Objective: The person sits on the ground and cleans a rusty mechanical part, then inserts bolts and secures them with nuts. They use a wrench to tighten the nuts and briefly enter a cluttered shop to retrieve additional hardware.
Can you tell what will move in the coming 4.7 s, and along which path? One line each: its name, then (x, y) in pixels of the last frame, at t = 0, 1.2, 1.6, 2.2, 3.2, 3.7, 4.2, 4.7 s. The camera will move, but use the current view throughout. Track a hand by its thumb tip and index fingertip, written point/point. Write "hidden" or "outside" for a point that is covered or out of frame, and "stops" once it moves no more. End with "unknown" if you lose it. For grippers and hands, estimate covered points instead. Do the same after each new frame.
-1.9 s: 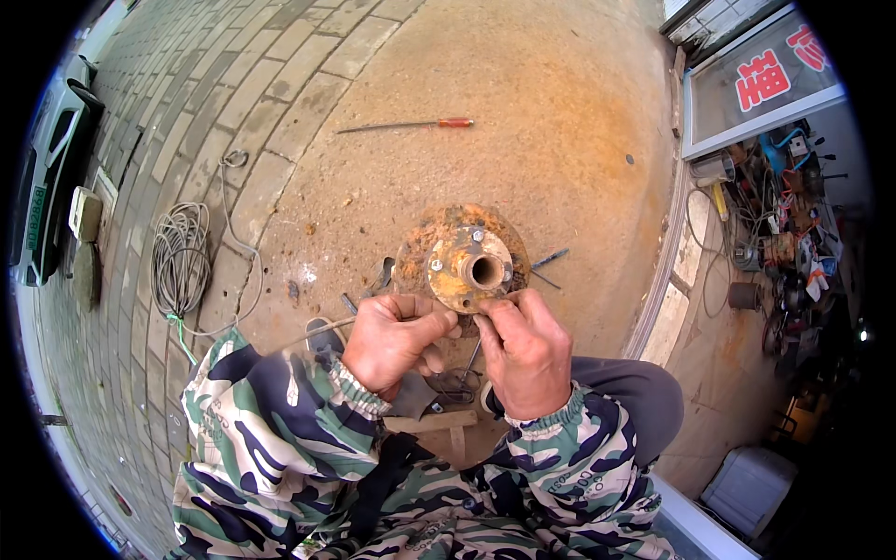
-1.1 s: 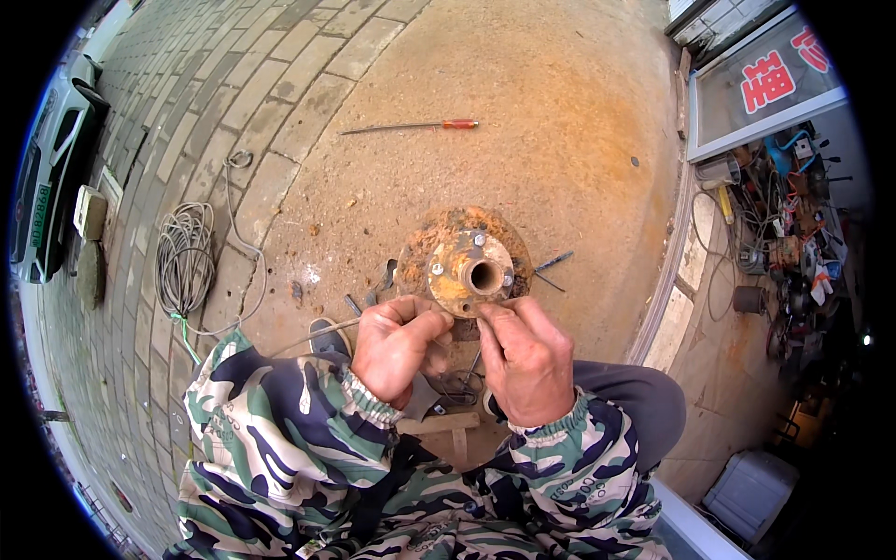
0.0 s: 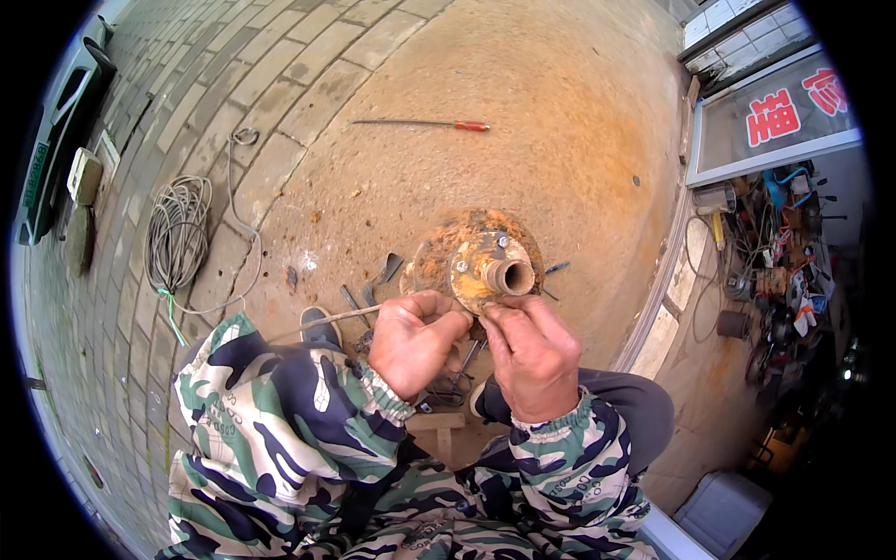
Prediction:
right hand: (494, 322)/(492, 304) (490, 317)/(492, 297) (494, 317)/(496, 295) (487, 312)/(493, 298) (486, 318)/(501, 301) (489, 315)/(489, 297) (481, 309)/(498, 310) (490, 318)/(493, 298)

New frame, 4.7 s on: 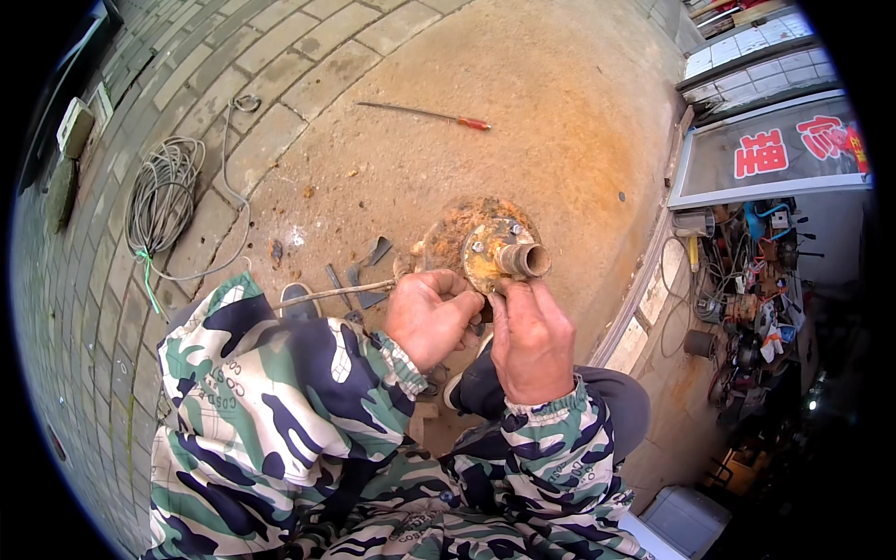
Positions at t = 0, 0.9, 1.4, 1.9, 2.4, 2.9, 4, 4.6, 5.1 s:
T-handle socket wrench: hidden hidden hidden (468, 335) (468, 335) (468, 335) (621, 392) outside hidden
left hand: (475, 297)/(477, 303) (475, 296)/(477, 303) (476, 298)/(478, 304) (475, 294)/(477, 302) (444, 303)/(431, 307) (352, 269)/(318, 306) (462, 321)/(466, 295) (515, 373)/(521, 357) (618, 382)/(640, 335)
right hand: (496, 300)/(502, 282) (496, 299)/(501, 288) (495, 294)/(506, 281) (488, 293)/(500, 294) (569, 284)/(574, 290) (511, 283)/(516, 287) (630, 278)/(613, 296) (710, 472)/(739, 453) (775, 467)/(792, 433)

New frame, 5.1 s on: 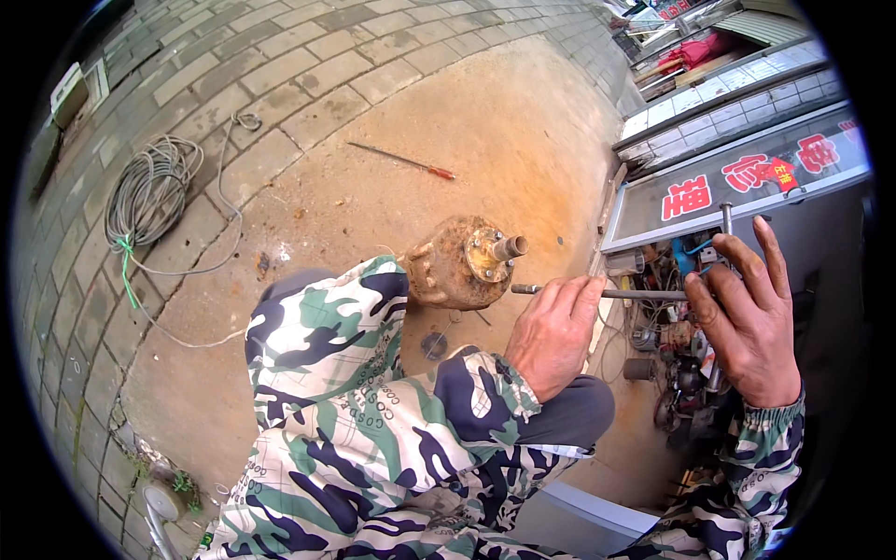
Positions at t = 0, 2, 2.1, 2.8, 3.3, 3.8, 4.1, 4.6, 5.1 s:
T-handle socket wrench: (637, 294) (493, 225) (495, 225) (531, 239) (523, 229) (515, 233) (495, 227) (516, 230) (520, 233)
left hand: (586, 316)/(595, 276) (577, 283)/(582, 251) (576, 281)/(581, 250) (579, 286)/(584, 257) stops
right hand: (708, 312)/(701, 278) (728, 231)/(710, 186) (727, 234)/(710, 192) (717, 245)/(717, 225) (713, 223)/(722, 220) (708, 225)/(721, 248) (744, 235)/(712, 165) (715, 229)/(718, 248) (713, 228)/(712, 238)

